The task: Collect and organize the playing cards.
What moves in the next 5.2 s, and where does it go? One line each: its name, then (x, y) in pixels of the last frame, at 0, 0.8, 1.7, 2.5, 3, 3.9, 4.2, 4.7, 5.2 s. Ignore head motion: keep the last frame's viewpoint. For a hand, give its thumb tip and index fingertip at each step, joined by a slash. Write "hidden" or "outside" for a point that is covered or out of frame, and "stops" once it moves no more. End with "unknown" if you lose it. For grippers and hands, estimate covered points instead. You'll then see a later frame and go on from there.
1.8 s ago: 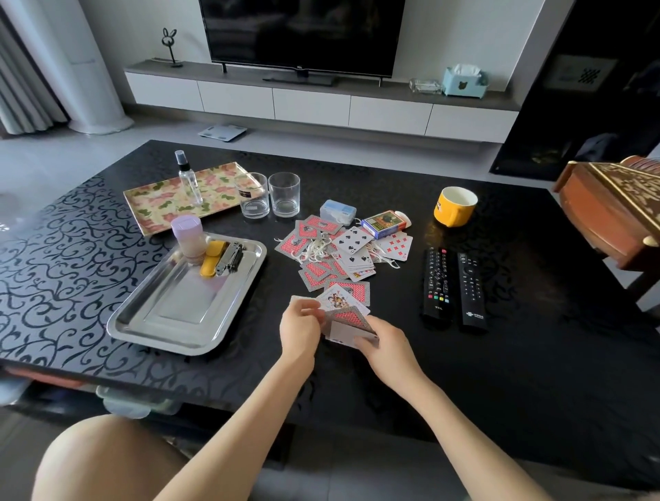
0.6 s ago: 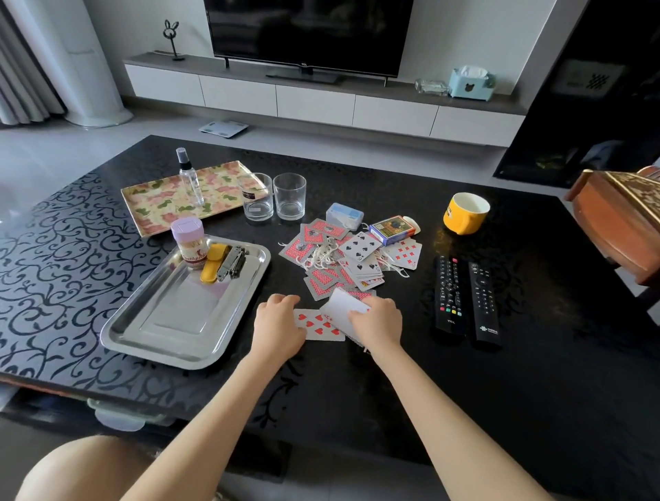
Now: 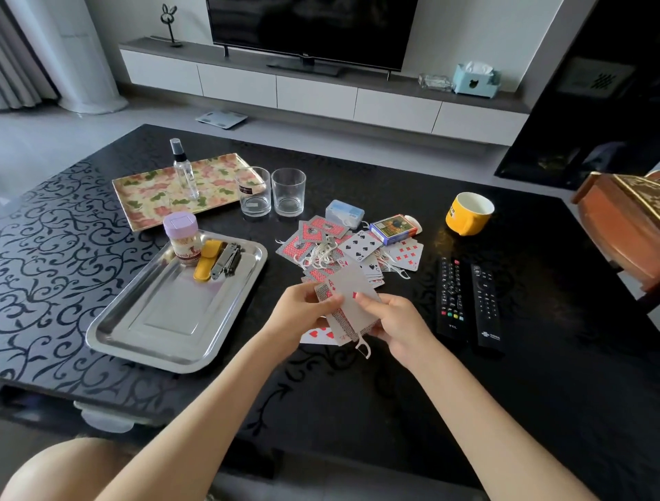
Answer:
stack of playing cards: (349, 300) (347, 299) (353, 313) (335, 322) (340, 324) (318, 359) (309, 361) (303, 367) (298, 372)
white dental floss pick: (361, 343) (369, 359) stops
left hand: (341, 297)/(340, 292) (342, 289)/(339, 287) (338, 295)/(339, 285) (316, 313)/(319, 307) (337, 327)/(334, 313) (318, 338)/(307, 329) (296, 336)/(301, 333) (283, 326)/(305, 346) (288, 382)/(302, 357)
right hand: (352, 292)/(351, 296) (397, 302)/(392, 309) (372, 333)/(373, 327) (403, 320)/(413, 330) (378, 345)/(372, 357) (330, 378)/(325, 360) (337, 363)/(322, 349) (350, 378)/(322, 374) (315, 386)/(314, 371)

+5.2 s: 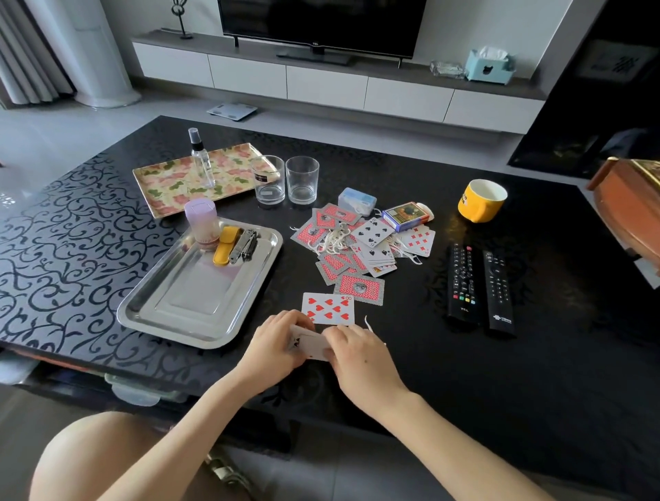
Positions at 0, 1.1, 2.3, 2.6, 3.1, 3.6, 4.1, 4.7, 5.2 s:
stack of playing cards: (310, 344) (338, 267) (340, 236) (367, 262) (342, 279) (313, 280) (319, 278) (342, 274) (317, 285)
red diamonds playing cards: (417, 240) (417, 240) (423, 229) (386, 250) hidden hidden hidden hidden hidden
black spades playing cards: (376, 256) (376, 256) (376, 256) (376, 256) (376, 256) (366, 256) (366, 243) (346, 272) hidden
eight of spades card: (372, 232) (372, 232) (372, 232) (372, 232) (372, 232) (372, 232) (372, 232) (372, 232) (367, 264)
left hand: (302, 354)/(314, 330) (316, 258)/(315, 265) (336, 229)/(335, 226) (352, 246)/(362, 242) (331, 257)/(339, 263) (302, 255)/(305, 263) (309, 254)/(320, 260) (348, 236)/(349, 260) (320, 279)/(317, 275)
right hand: (327, 358)/(326, 344) (339, 271)/(341, 267) (419, 226)/(426, 224) (369, 245)/(371, 244) (326, 277)/(328, 268) (359, 253)/(373, 244) (374, 249)/(373, 239) (344, 287)/(342, 288) (367, 260)/(376, 247)

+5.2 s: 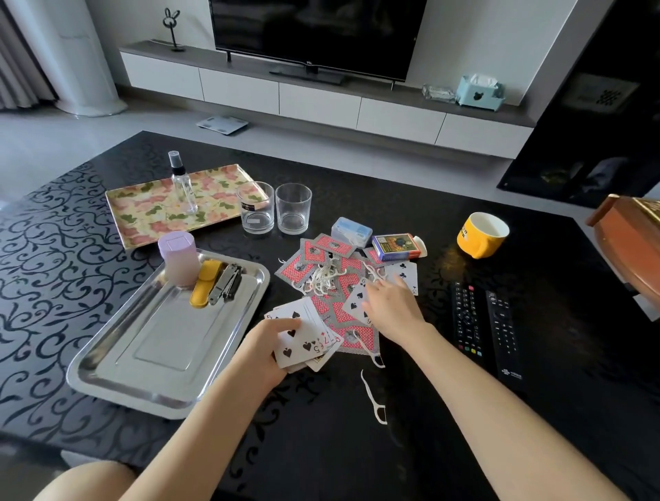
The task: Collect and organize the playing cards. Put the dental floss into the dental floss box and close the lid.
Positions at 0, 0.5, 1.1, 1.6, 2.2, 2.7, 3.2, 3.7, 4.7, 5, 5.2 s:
stack of playing cards: (302, 334) (303, 321) (310, 329) (298, 314) (308, 325) (316, 342) (308, 374) (312, 387) (321, 407) stops
black clubs playing cards: (403, 275) (403, 275) (403, 275) (390, 267) (418, 267) (315, 336) hidden hidden hidden hidden hidden
left hand: (306, 326)/(303, 322) (302, 310)/(314, 307) (308, 295)/(327, 302) (308, 306)/(310, 273) (315, 278)/(318, 289) (325, 316)/(319, 291) (276, 322)/(290, 335) (295, 321)/(302, 348) (295, 282)/(291, 297) (315, 264)/(300, 265) (301, 249)/(293, 246)
right hand: (358, 298)/(367, 282) (349, 303)/(355, 295) (336, 320)/(330, 325) (378, 273)/(394, 278) (425, 288)/(431, 306) (324, 344)/(324, 338) (305, 367)/(310, 347) (314, 365)/(307, 362) (346, 291)/(363, 290) (352, 263)/(365, 260) (362, 240)/(381, 227)

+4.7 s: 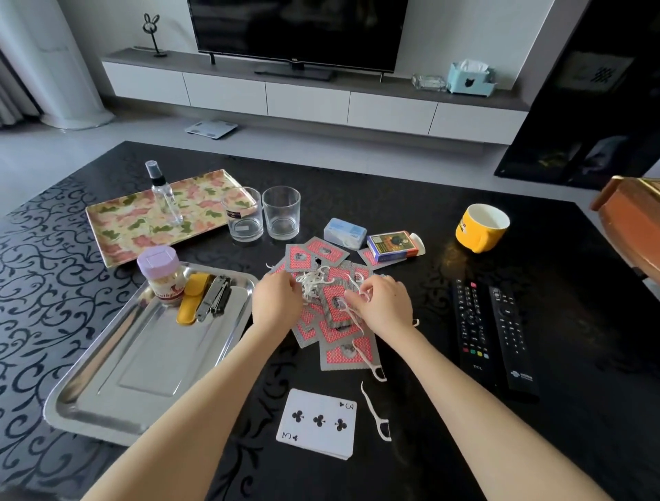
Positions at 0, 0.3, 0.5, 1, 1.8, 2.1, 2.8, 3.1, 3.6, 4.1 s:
clear plastic dental floss box: (344, 233) (344, 233) (344, 233) (347, 211) (249, 336) (215, 387) (316, 476) (337, 474) (327, 465) (343, 459)
left hand: (293, 281)/(290, 296) (313, 261)/(297, 263) (297, 246)/(289, 244) (306, 230)/(305, 230) (270, 329)/(258, 304) (249, 384)/(244, 337) (336, 405)/(329, 328) (371, 438)/(348, 336) (365, 429)/(342, 354) (322, 405)/(352, 354)
right hand: (346, 287)/(363, 284) (350, 257)/(363, 253) (359, 234)/(377, 219) (349, 225)/(356, 206) (270, 324)/(275, 330) (244, 390)/(246, 338) (355, 368)/(314, 338) (333, 393)/(325, 314) (337, 406)/(313, 320) (341, 415)/(325, 346)

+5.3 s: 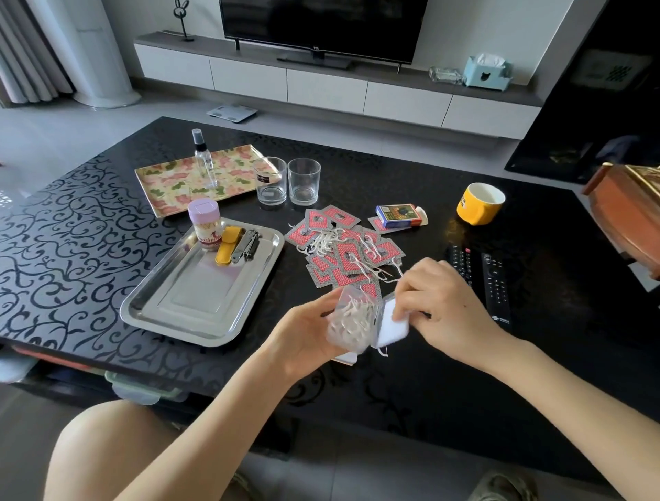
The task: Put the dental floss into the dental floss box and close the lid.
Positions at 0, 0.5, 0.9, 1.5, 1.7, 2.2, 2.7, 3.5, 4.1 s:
clear plastic dental floss box: (363, 319) (353, 321) (307, 286) (310, 280) (317, 283) stops
white dental floss pick: (383, 350) (383, 350) (383, 350) (401, 272) (400, 282) (405, 280) (322, 298) (317, 282) (316, 290)
left hand: (345, 302)/(364, 297) (325, 324)/(331, 302) (287, 297)/(281, 280) (291, 286)/(282, 279) (294, 295)/(284, 294) (299, 293)/(291, 287) (309, 301)/(306, 284) (314, 296)/(312, 290) (298, 288)/(309, 289)
right hand: (407, 309)/(398, 318) (387, 298)/(370, 303) (365, 304)/(364, 274) (404, 280)/(407, 283) (402, 286)/(401, 277) (412, 281)/(415, 282) (327, 294)/(331, 290) (317, 280)/(316, 263) (322, 284)/(329, 286)

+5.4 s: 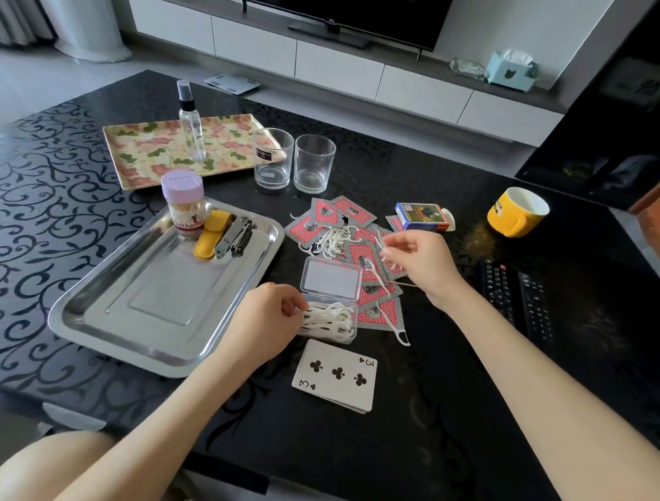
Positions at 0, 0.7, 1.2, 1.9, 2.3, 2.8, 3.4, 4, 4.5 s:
white dental floss pick: (375, 275) (371, 264) (359, 272) (328, 306) hidden hidden hidden hidden hidden
small bunch of white floss picks: (330, 243) (330, 243) (330, 243) (330, 243) (330, 243) (330, 242) (342, 256) (329, 293) (344, 287)
left hand: (296, 307)/(307, 307) (294, 302)/(305, 301) (297, 304)/(306, 305) (294, 305)/(307, 299) (302, 284)/(308, 293) (293, 280)/(298, 289) (290, 261)/(301, 259) (311, 297)/(312, 296) (292, 260)/(298, 266)
right hand: (382, 251)/(379, 240) (367, 269)/(380, 260) (350, 255)/(353, 245) (319, 286)/(335, 300) (347, 234)/(316, 224) (337, 232)/(339, 239) (344, 259)/(343, 261) (331, 291)/(333, 291) (348, 283)/(348, 285)

